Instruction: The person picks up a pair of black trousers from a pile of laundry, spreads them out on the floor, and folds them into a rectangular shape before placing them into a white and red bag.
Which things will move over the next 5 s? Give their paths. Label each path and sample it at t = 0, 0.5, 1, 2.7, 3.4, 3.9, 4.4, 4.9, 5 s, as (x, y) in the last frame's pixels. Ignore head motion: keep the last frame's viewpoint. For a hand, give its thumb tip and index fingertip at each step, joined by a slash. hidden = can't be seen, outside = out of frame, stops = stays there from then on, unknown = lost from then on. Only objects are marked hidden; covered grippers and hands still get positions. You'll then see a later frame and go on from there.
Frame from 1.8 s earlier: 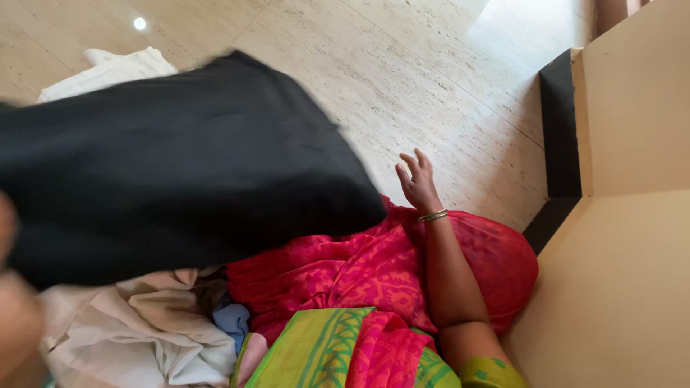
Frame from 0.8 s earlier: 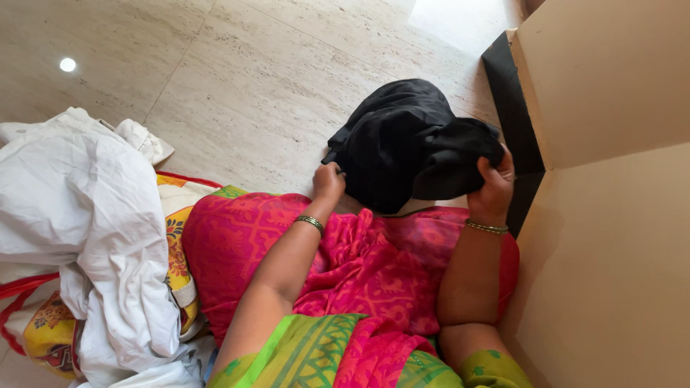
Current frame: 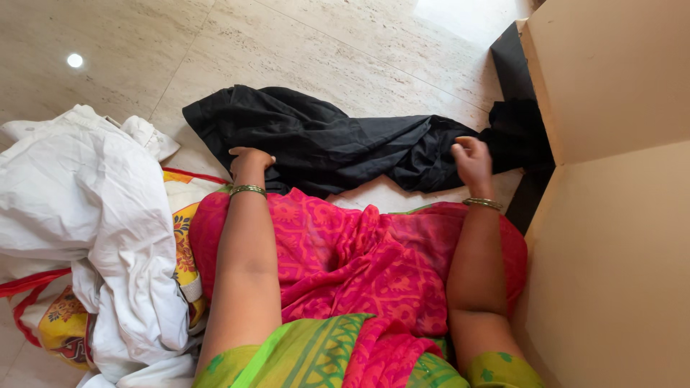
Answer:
black trousers: (350, 145) (345, 146) (350, 140) (355, 139) (338, 139) (332, 126) (355, 162) (340, 153) (337, 154)
left hand: (274, 159)/(227, 149) (260, 163)/(222, 145) (266, 156)/(254, 108) (293, 153)/(259, 140) (213, 122)/(216, 119) (109, 125)/(121, 105) (218, 159)/(220, 166) (167, 124)/(170, 130) (163, 125)/(166, 131)
right hand: (455, 145)/(458, 139) (381, 179)/(378, 143) (400, 163)/(394, 133) outside (439, 174)/(468, 153) (555, 109)/(555, 99) (485, 172)/(488, 157) (410, 179)/(412, 151) (418, 179)/(422, 161)

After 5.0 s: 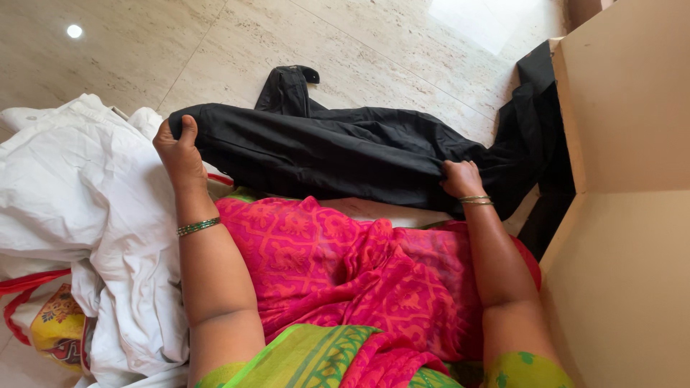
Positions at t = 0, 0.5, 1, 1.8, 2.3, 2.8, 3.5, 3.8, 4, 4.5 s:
black trousers: (361, 153) (349, 154) (324, 142) (360, 145) (334, 140) (360, 143) (368, 149) (364, 157) (359, 163) (359, 161)
left hand: (193, 114)/(195, 120) (158, 168)/(155, 171) (108, 133)/(114, 132) (211, 153)/(204, 163) (169, 133)/(173, 141) (194, 172)/(193, 173) (306, 136)/(294, 117) (293, 152)/(270, 140) (286, 154)/(258, 125) (273, 139)/(268, 125)
right hand: (439, 183)/(443, 166) (426, 182)/(423, 172) (477, 148)/(473, 139) (488, 163)/(493, 158) (470, 128)/(466, 126) (556, 167)/(551, 165) (434, 139)/(446, 123) (427, 166)/(444, 145) (434, 181)/(452, 162) (467, 156)/(472, 151)

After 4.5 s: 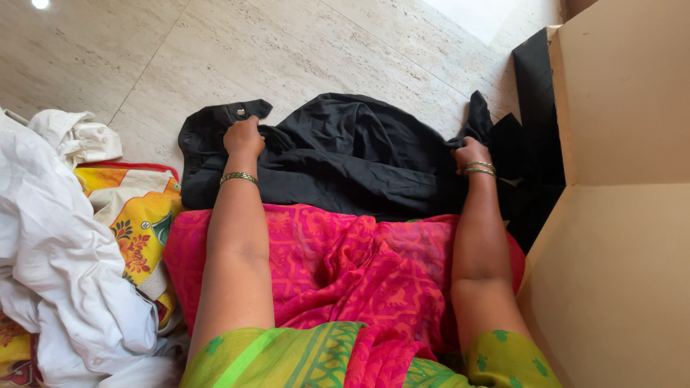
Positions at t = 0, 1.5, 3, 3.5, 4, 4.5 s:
black trousers: (347, 156) (329, 109) (330, 121) stops
left hand: (258, 133)/(252, 118) (255, 128)/(243, 114) (282, 151)/(265, 141) (273, 140)/(253, 137) (292, 141)/(277, 139) (367, 175)/(352, 163)
right hand: (457, 151)/(462, 145) (420, 131)/(432, 113) (432, 144)/(443, 131) (414, 161)/(432, 142) (375, 193)/(403, 155) (377, 194)/(405, 155)

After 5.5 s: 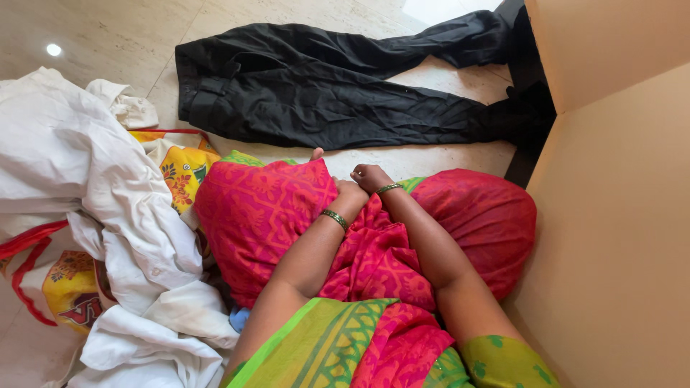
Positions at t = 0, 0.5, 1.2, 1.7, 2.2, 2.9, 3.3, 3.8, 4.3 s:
black trousers: (340, 88) (340, 88) (340, 88) (338, 76) (325, 88) (338, 84) (336, 75) (333, 87) (339, 81)
left hand: (367, 192)/(359, 189) (375, 205)/(364, 202) (363, 137)/(353, 139) (275, 129)/(274, 103) (259, 117)/(250, 116) (324, 117)/(324, 86) (308, 112)/(294, 77) (347, 135)/(339, 115) (348, 136)/(351, 128)
right hand: (352, 174)/(354, 173) (356, 191)/(365, 197) (392, 131)/(399, 124) (413, 113)/(429, 100) (419, 107)/(430, 110) (501, 113)/(529, 106) (532, 75)/(537, 73) (501, 92)/(532, 100) (484, 90)/(512, 82)

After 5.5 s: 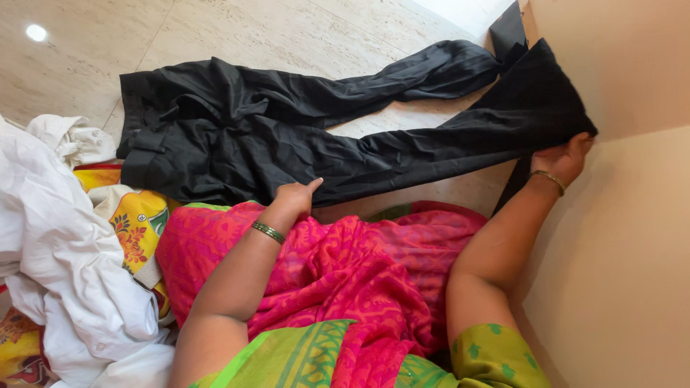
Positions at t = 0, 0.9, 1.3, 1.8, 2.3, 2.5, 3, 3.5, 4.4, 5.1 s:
black trousers: (313, 135) (305, 136) (309, 134) (303, 133) (304, 131) (304, 131) (300, 132) (291, 132) (293, 133) (293, 121)
left hand: (302, 212)/(320, 181) (314, 175)/(304, 145) (314, 176)/(304, 144) (316, 184)/(312, 147) (320, 186)/(317, 149) (320, 186)/(318, 148) (318, 187)/(316, 147) (318, 186)/(315, 147) (325, 171)/(315, 153) (311, 115)/(301, 79)
right hand: (583, 133)/(582, 122) (468, 158)/(486, 148) (478, 148)/(503, 141) (529, 140)/(538, 138) (439, 132)/(459, 120) (452, 129)/(472, 121) (408, 92)/(408, 76) (427, 84)/(425, 78) (469, 84)/(468, 75) (527, 105)/(555, 89)

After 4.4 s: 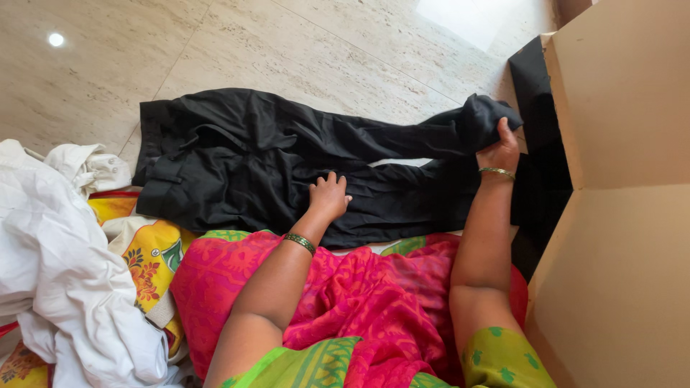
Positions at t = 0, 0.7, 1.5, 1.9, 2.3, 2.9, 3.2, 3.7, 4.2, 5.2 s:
black trousers: (329, 167) (349, 170) (355, 154) (357, 153) (348, 161) (341, 149) (326, 155) (318, 172) stops
left hand: (350, 199)/(341, 180) (341, 147)/(336, 112) (304, 61)/(302, 65) (323, 73)/(315, 43) (296, 147)/(284, 124) (244, 142)/(226, 121) (245, 137)/(224, 115) (356, 191)/(352, 162) (328, 210)/(322, 185) (302, 181)/(282, 167)
right hand: (499, 122)/(497, 112) (567, 151)/(595, 137) (553, 149)/(584, 117) (570, 155)/(615, 126) (560, 148)/(584, 148) (555, 126)/(597, 97) (509, 140)/(541, 126) (427, 160)/(438, 145) (414, 212)/(417, 187) (467, 187)/(487, 173)

